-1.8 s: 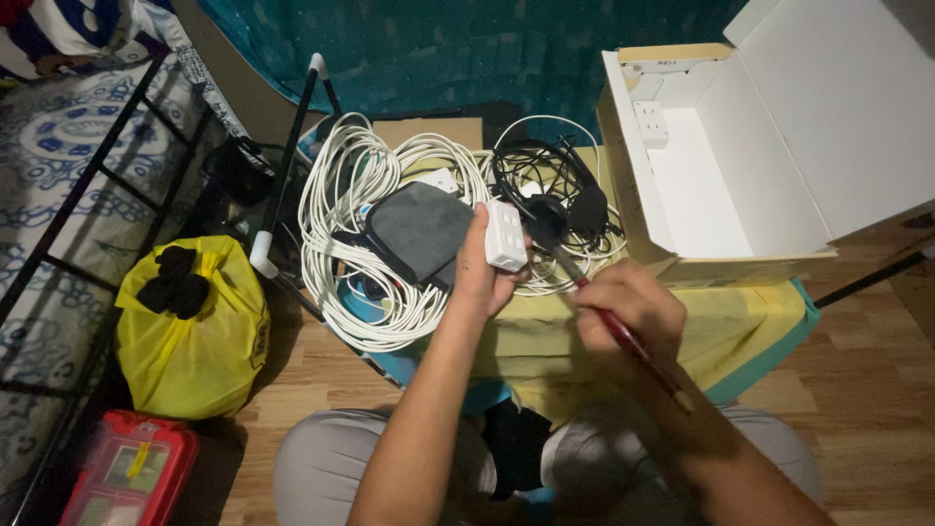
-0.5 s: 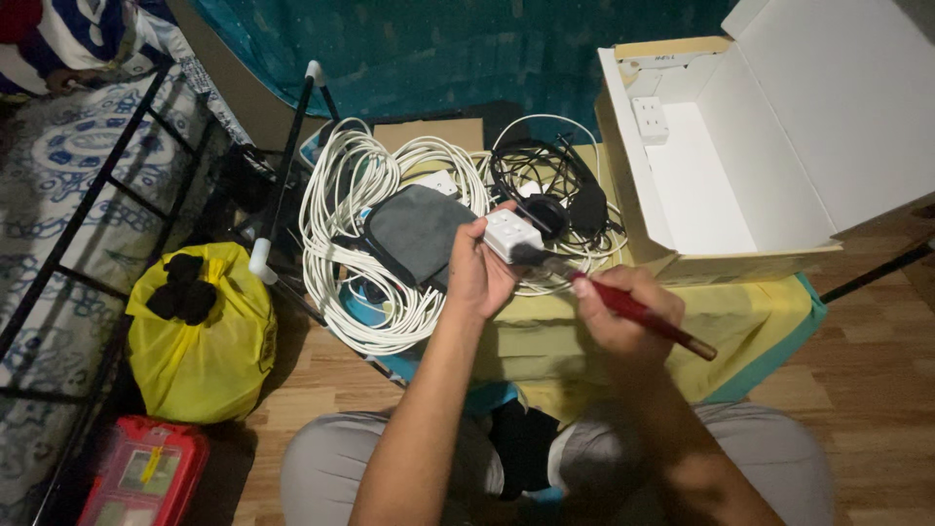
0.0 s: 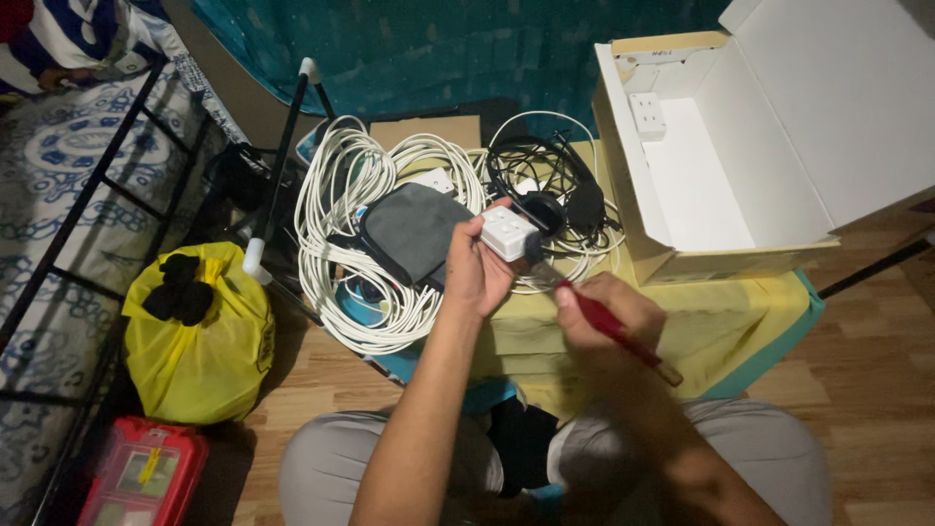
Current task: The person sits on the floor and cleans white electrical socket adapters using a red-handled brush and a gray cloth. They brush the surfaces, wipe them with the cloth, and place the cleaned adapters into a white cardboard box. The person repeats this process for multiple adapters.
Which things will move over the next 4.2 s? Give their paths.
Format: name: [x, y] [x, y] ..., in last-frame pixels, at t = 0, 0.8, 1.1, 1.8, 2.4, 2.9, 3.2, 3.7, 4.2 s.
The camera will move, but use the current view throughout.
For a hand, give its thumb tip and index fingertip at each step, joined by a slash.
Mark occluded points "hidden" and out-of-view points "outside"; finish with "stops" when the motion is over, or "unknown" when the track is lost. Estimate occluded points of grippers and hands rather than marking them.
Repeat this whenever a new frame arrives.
white socket adapter: [508, 234] [508, 236] [508, 238] [509, 230] [512, 236] [508, 239] [503, 249] [501, 255] [507, 257]
red-handled brush: [599, 316] [621, 301] [618, 317] [583, 322] [630, 288] [647, 280] [605, 292] [589, 257] [578, 269]
left hand: [477, 218]/[507, 200] [478, 222]/[509, 203] [479, 223]/[508, 203] [479, 218]/[508, 197] [481, 223]/[510, 201] [480, 221]/[502, 203] [460, 204]/[503, 210] [465, 207]/[505, 219] [477, 206]/[512, 218]
right hand: [566, 294]/[571, 295] [593, 281]/[610, 286] [588, 298]/[604, 300] [557, 314]/[569, 313] [607, 275]/[623, 279] [616, 266]/[627, 269] [574, 280]/[580, 291] [560, 251]/[574, 248] [538, 265]/[556, 273]

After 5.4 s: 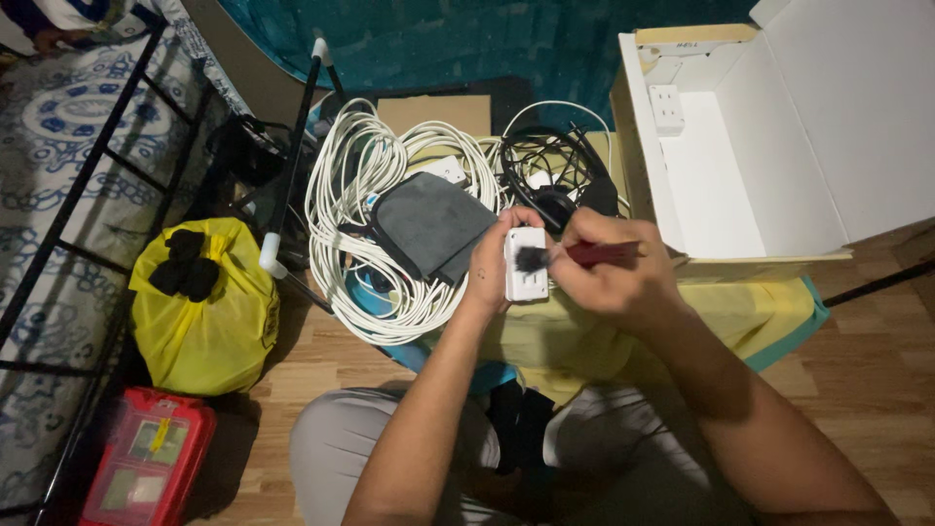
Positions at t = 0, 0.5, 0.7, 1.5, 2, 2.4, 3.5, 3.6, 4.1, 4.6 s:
white socket adapter: [526, 264] [516, 258] [526, 257] [564, 272] [572, 258] [572, 255] hidden hidden hidden [604, 219]
red-handled brush: [581, 256] [591, 251] [566, 221] [578, 231] [571, 264] stops
gray cloth: [431, 225] [431, 225] [431, 225] [431, 225] [429, 223] [427, 224] [582, 255] [580, 260] [567, 195] [601, 264]
left hand: [504, 211]/[535, 224] [479, 208]/[520, 218] [501, 214]/[520, 215] [547, 225]/[536, 199] [465, 228]/[451, 209] [473, 223]/[444, 201] [616, 333]/[614, 260] [614, 339]/[609, 265] [596, 250]/[584, 182] [625, 341]/[638, 269]
right hand: [564, 263]/[568, 263] [566, 250]/[574, 209] [575, 241]/[564, 192] [590, 241]/[550, 240] [601, 236]/[558, 218] [604, 235]/[561, 211] [606, 239]/[574, 207] [613, 222]/[573, 197] [593, 236]/[555, 209] [636, 230]/[603, 194]

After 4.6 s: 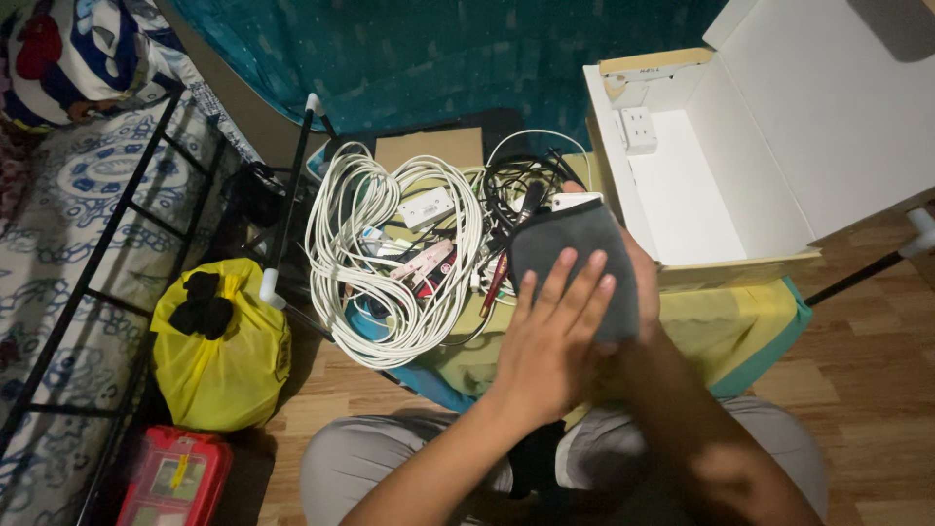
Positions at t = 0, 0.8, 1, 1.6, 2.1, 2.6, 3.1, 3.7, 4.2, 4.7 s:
white socket adapter: [579, 231] [571, 234] [570, 235] hidden hidden [569, 234] [573, 231] [577, 227] [578, 248] [579, 269]
gray cloth: [573, 272] [576, 258] [564, 271] [537, 214] [545, 226] [578, 297] [559, 215] [538, 229] [559, 241] [560, 227]
left hand: [604, 345]/[608, 275] [614, 328]/[611, 260] [606, 346]/[600, 278] [577, 272]/[552, 206] [574, 294]/[555, 224] [618, 374]/[606, 303] [602, 265]/[593, 205] [567, 284]/[550, 224] [609, 290]/[598, 228] [592, 260]/[590, 200]
right hand: [609, 239]/[576, 208] [605, 247]/[571, 221] [618, 222]/[564, 212] [570, 255]/[540, 233] [584, 240]/[554, 223] [602, 215]/[563, 193] [595, 234]/[554, 211] [598, 216]/[556, 205] [602, 245]/[566, 218] [579, 245]/[542, 225]

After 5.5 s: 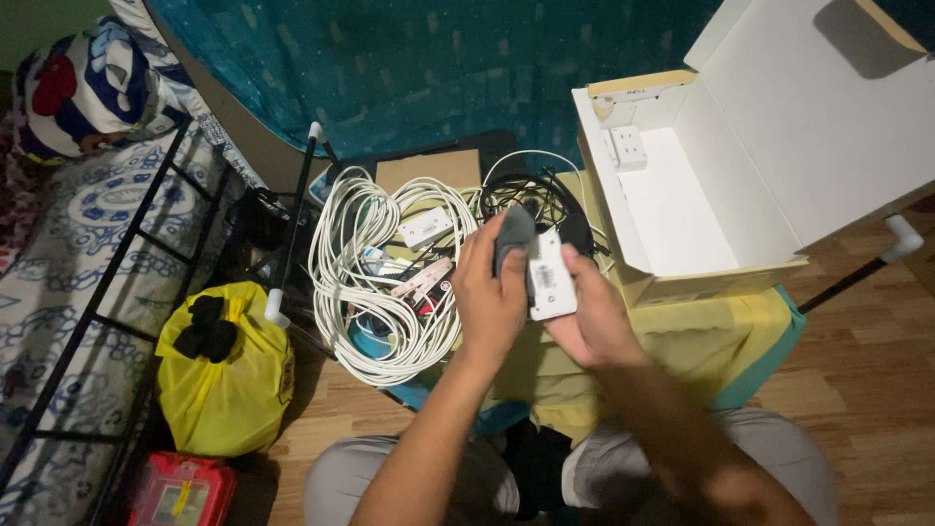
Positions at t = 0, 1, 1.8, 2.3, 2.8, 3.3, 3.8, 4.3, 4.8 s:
white socket adapter: [549, 275] [565, 255] [575, 303] [573, 263] [578, 304] [594, 262] [584, 288] [576, 311] [599, 259]
gray cloth: [514, 243] [586, 330] [542, 258] [577, 314] [555, 255] [589, 319] [586, 318] [554, 257] [599, 347]
left hand: [516, 246]/[507, 215] [596, 400]/[628, 317] [543, 309]/[558, 232] [576, 364]/[610, 297] [545, 298]/[560, 228] [583, 381]/[620, 310] [582, 387]/[615, 308] [550, 312]/[559, 230] [580, 410]/[619, 343]
right hand: [571, 245]/[536, 247] [577, 228]/[544, 222] [574, 261]/[547, 249] [592, 273]/[560, 243] [585, 266]/[563, 253] [617, 252]/[578, 226] [607, 252]/[574, 239] [583, 272]/[558, 247] [624, 233]/[574, 219]

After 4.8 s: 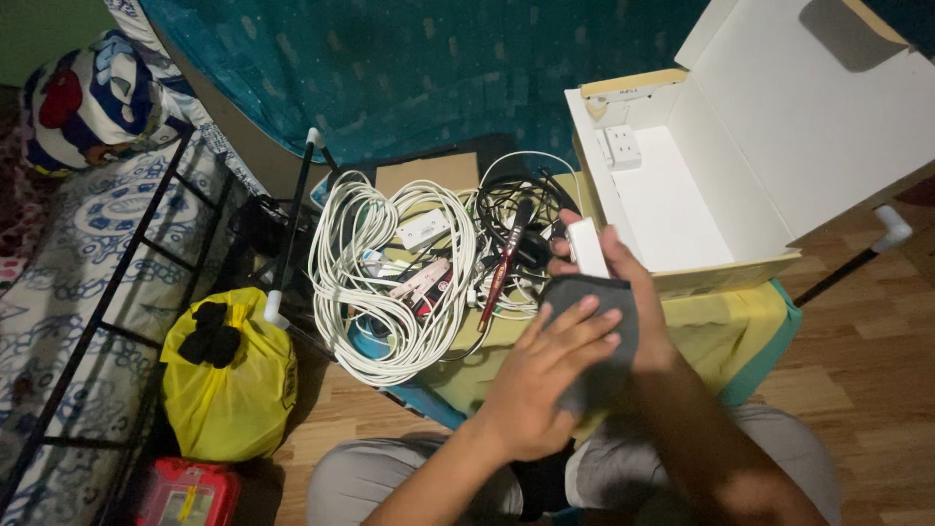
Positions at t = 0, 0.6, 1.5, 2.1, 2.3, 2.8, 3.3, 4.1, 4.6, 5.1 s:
white socket adapter: [589, 256] [572, 267] [550, 281] [557, 330] [560, 349] [603, 279] [647, 209] [645, 159] [644, 143] [645, 139]
gray cloth: [589, 340] [535, 291] [562, 322] [550, 304] [524, 275] [554, 309] [488, 311] [423, 270] stops
left hand: [572, 404]/[608, 336] [557, 352]/[561, 268] [576, 392]/[600, 305] [560, 355]/[563, 274] [537, 304]/[522, 240] [576, 357]/[545, 280] [465, 341]/[480, 291] [412, 273]/[411, 262] stops
right hand: [612, 229]/[564, 217] [562, 292]/[538, 258] [592, 281]/[545, 263] [573, 302]/[548, 265] [556, 306]/[515, 289] [586, 288]/[548, 281] [647, 190]/[637, 163] [637, 151]/[654, 138] [640, 159]/[647, 152] [655, 150]/[666, 152]

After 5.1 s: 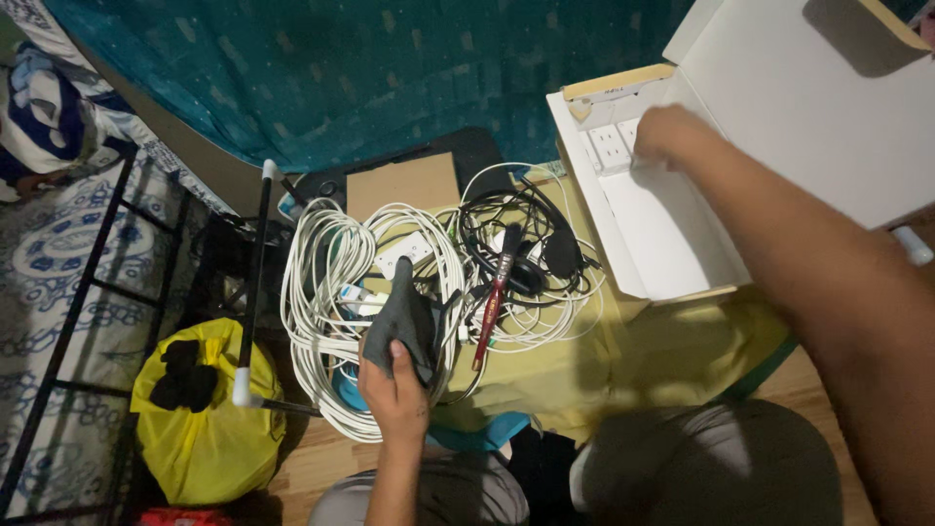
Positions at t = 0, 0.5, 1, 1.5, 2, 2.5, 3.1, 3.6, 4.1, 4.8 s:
red-handled brush: [495, 297] [495, 297] [495, 297] [495, 297] [495, 297] [495, 297] [495, 297] [495, 297] [495, 297] [451, 327]
gray cloth: [405, 324] [374, 333] [358, 340] [376, 351] [382, 404] stops
white socket adapter: [405, 254] [405, 254] [401, 265] [390, 225] [520, 300] [521, 340] [563, 458] [540, 334] [545, 302] [546, 294]
left hand: [395, 343]/[394, 323] [343, 350]/[350, 331] [325, 347]/[319, 328] [358, 346]/[301, 323] [578, 513]/[580, 510] [593, 518]/[592, 513] [596, 514]/[595, 506] [602, 519]/[601, 508] [478, 391]/[505, 361] [441, 356]/[435, 336]
right hand: [647, 153]/[659, 154] [582, 157]/[579, 146] [401, 267]/[384, 256] [385, 264]/[376, 214] [535, 305]/[515, 279] [550, 348]/[532, 327] [585, 486]/[569, 442] [569, 334]/[530, 324] [575, 308]/[541, 295] [583, 292]/[542, 297]

